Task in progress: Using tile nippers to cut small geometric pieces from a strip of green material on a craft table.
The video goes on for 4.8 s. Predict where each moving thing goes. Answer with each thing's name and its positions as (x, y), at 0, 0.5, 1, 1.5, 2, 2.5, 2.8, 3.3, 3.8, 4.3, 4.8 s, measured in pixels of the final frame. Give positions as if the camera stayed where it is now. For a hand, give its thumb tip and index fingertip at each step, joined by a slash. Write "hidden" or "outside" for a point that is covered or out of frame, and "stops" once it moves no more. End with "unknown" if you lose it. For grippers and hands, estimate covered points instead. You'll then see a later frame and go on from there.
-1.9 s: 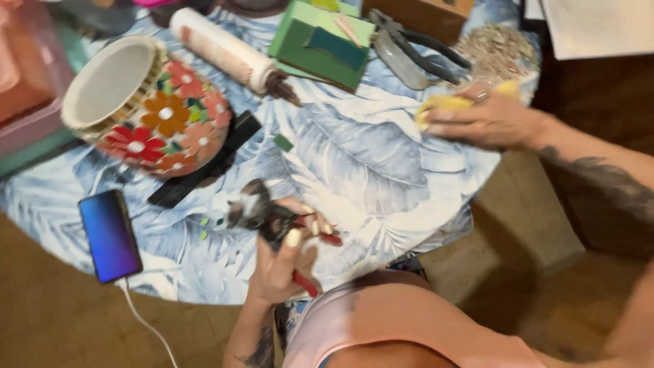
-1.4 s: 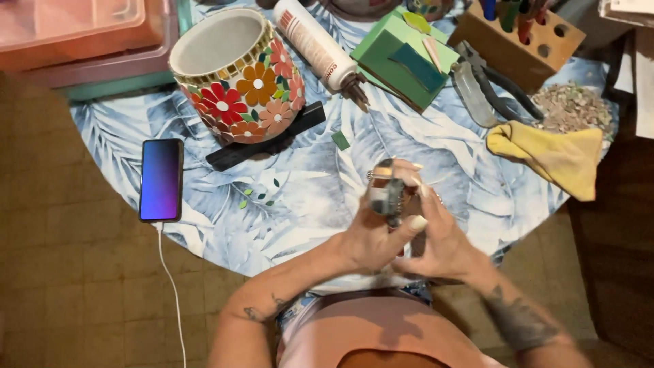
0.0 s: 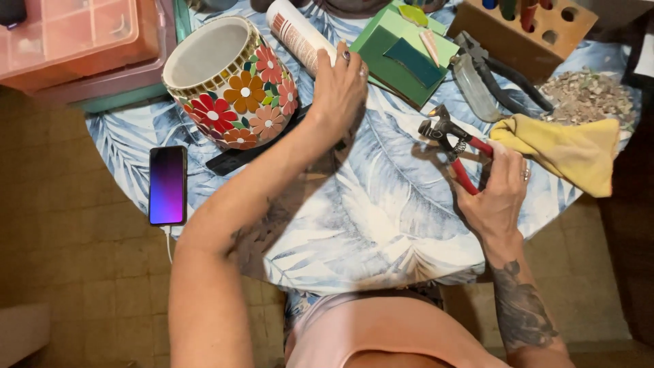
white glue bottle: (307, 43) (286, 19) (266, 14) (277, 34) stops
light green triangular tile strip: (429, 47) (429, 47) (429, 47) (398, 91) (365, 137) (331, 186) (325, 199) (327, 208) (328, 209) (335, 205) (372, 144)
left hand: (353, 103)/(359, 63) (347, 63)/(334, 32) (313, 27)/(300, 13) (431, 40)/(431, 47) (408, 49)/(429, 33) (327, 196)/(313, 186) (322, 208)/(300, 193) (323, 217)/(304, 207) (324, 219)/(297, 221) (326, 214)/(305, 217) (359, 151)/(360, 140)
right hand: (454, 164)/(487, 143) (451, 170)/(487, 144) (452, 171)/(489, 145) (453, 169)/(491, 143) (457, 169)/(489, 143) (448, 170)/(475, 146) (437, 176)/(469, 148) (447, 176)/(464, 149) (436, 174)/(463, 152) (439, 174)/(460, 150) (440, 174)/(471, 146)

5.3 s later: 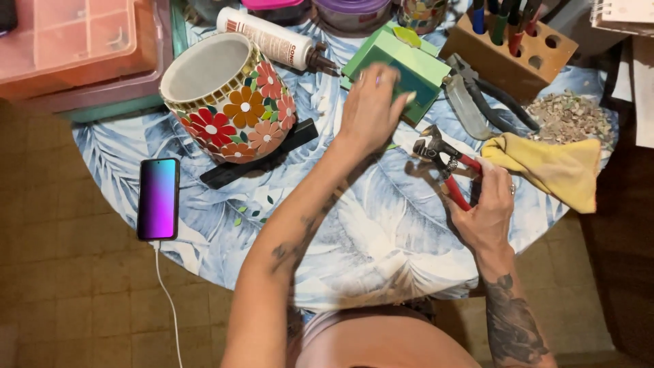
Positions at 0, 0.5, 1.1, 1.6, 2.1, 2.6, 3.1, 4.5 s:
lime green irregular tile piece: (407, 36) (414, 43) (376, 194) (370, 194) stops
stack of green tiles: (401, 72) (401, 72) (401, 72) (401, 72) (389, 69) (396, 54) (383, 64) (382, 55)
left hand: (411, 95)/(395, 82) (423, 44)/(403, 16) (384, 208)/(364, 188) (367, 220)/(355, 196) (350, 214)/(345, 198) (353, 219)/(350, 206) (358, 224)/(352, 216) (350, 227)/(349, 223)
right hand: (444, 184)/(474, 157) (453, 180)/(485, 156) (444, 191)/(481, 162) (419, 146)/(444, 114) (384, 111)/(393, 51) (399, 76)/(395, 31) (377, 110)/(386, 52) (352, 92)/(355, 54)

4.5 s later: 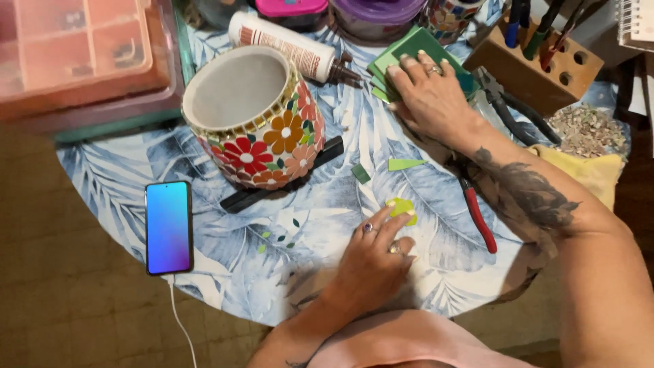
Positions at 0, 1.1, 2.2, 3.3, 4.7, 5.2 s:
white glue bottle: (292, 49) hidden (311, 76) (345, 90) stops
stack of green tiles: (417, 67) (426, 84) stops
small grey-green square tile: hidden hidden hidden hidden (426, 198) (433, 226)
left hand: (406, 256)/(403, 250) (428, 239)/(428, 237) (427, 231)/(427, 235) (408, 233)/(415, 235) (409, 294)/(396, 256) (409, 274)/(413, 250)

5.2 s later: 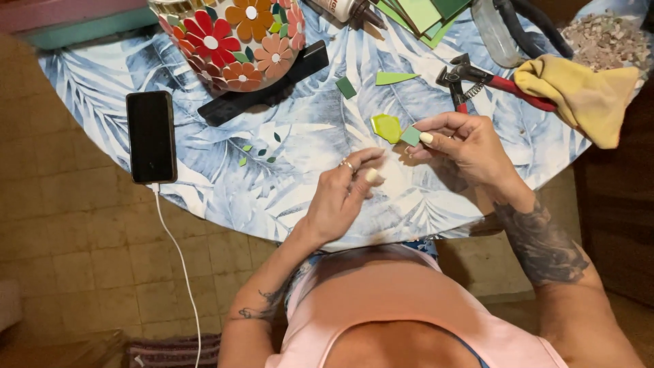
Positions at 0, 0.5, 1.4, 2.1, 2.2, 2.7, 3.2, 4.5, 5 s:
red-handled tile nippers: (472, 86) (472, 86) (514, 82) (474, 70) (464, 90) (434, 112) (436, 115) (563, 74) (639, 92)
lime green irregular tile piece: (386, 128) (386, 128) (386, 128) (386, 128) (386, 128) (386, 128) (386, 128) (386, 128) (367, 86)
small grey-green square tile: (411, 136) (418, 148) (391, 125) (388, 131) (384, 131) (387, 125) (388, 125) (405, 122) (428, 105)
left hand: (376, 173)/(384, 153) (383, 167)/(400, 138) (387, 130)/(395, 116) (381, 133)/(389, 122) (380, 130)/(383, 118) (384, 128)/(382, 122) (385, 129)/(382, 127) (402, 121)/(409, 115) (419, 116)/(426, 114)
right hand: (426, 139)/(420, 124) (432, 150)/(424, 135) (520, 104)/(529, 114) (458, 111)/(454, 91) (458, 112)/(458, 105) (471, 127)/(457, 100) (479, 131)/(461, 99) (526, 93)/(518, 95) (568, 122)/(552, 125)

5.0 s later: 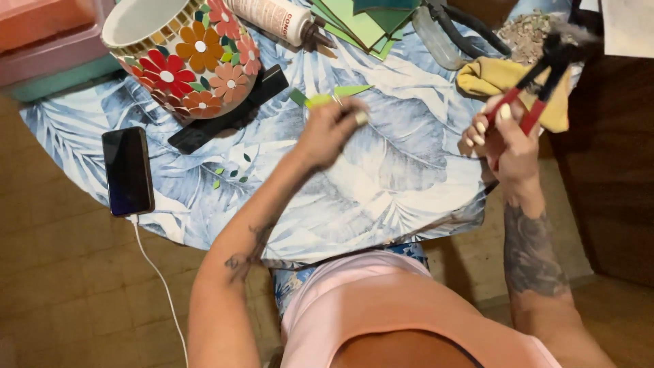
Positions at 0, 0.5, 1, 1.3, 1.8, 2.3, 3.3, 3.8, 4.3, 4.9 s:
red-handled tile nippers: (544, 77) (480, 88) (382, 61) (386, 76) (383, 84) (382, 86) (383, 93) stops
small grey-green square tile: (371, 111) (390, 95) (337, 75) (331, 74) (334, 77) (334, 79) (335, 90) (338, 92) (335, 91) (340, 91)
left hand: (365, 122)/(373, 120) (385, 97)/(381, 90) (331, 72)/(332, 61) (325, 73)/(323, 57) (330, 75)/(327, 60) (332, 74)/(329, 61) (328, 81)/(335, 90) (332, 84)/(335, 96) (327, 82)/(334, 96) (335, 81)/(336, 100)
right hand: (496, 111)/(486, 117) (462, 107)/(460, 102) (399, 78)/(388, 61) (402, 91)/(395, 71) (400, 102)/(391, 76) (399, 105)/(391, 77) (403, 112)/(391, 86) (404, 112)/(393, 88) (404, 106)/(396, 89) (402, 111)/(390, 86)

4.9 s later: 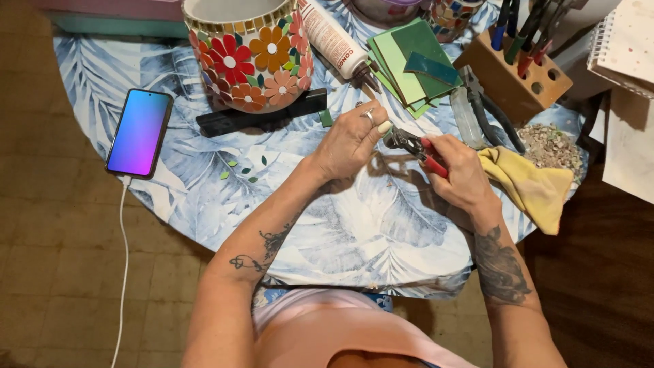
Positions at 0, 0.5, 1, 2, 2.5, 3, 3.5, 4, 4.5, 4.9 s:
small grey-green square tile: (388, 131) (388, 131) (387, 131) (388, 132) (388, 130) (382, 136) (380, 142) (391, 132) (388, 136) (382, 142)
left hand: (388, 121)/(380, 138) (387, 121)/(381, 137) (384, 119)/(382, 138) (388, 123)/(382, 139) (386, 122)/(382, 137) (380, 128)/(377, 139) (381, 135)/(374, 143) (386, 129)/(382, 138) (381, 129)/(382, 140) (378, 136)/(375, 143)

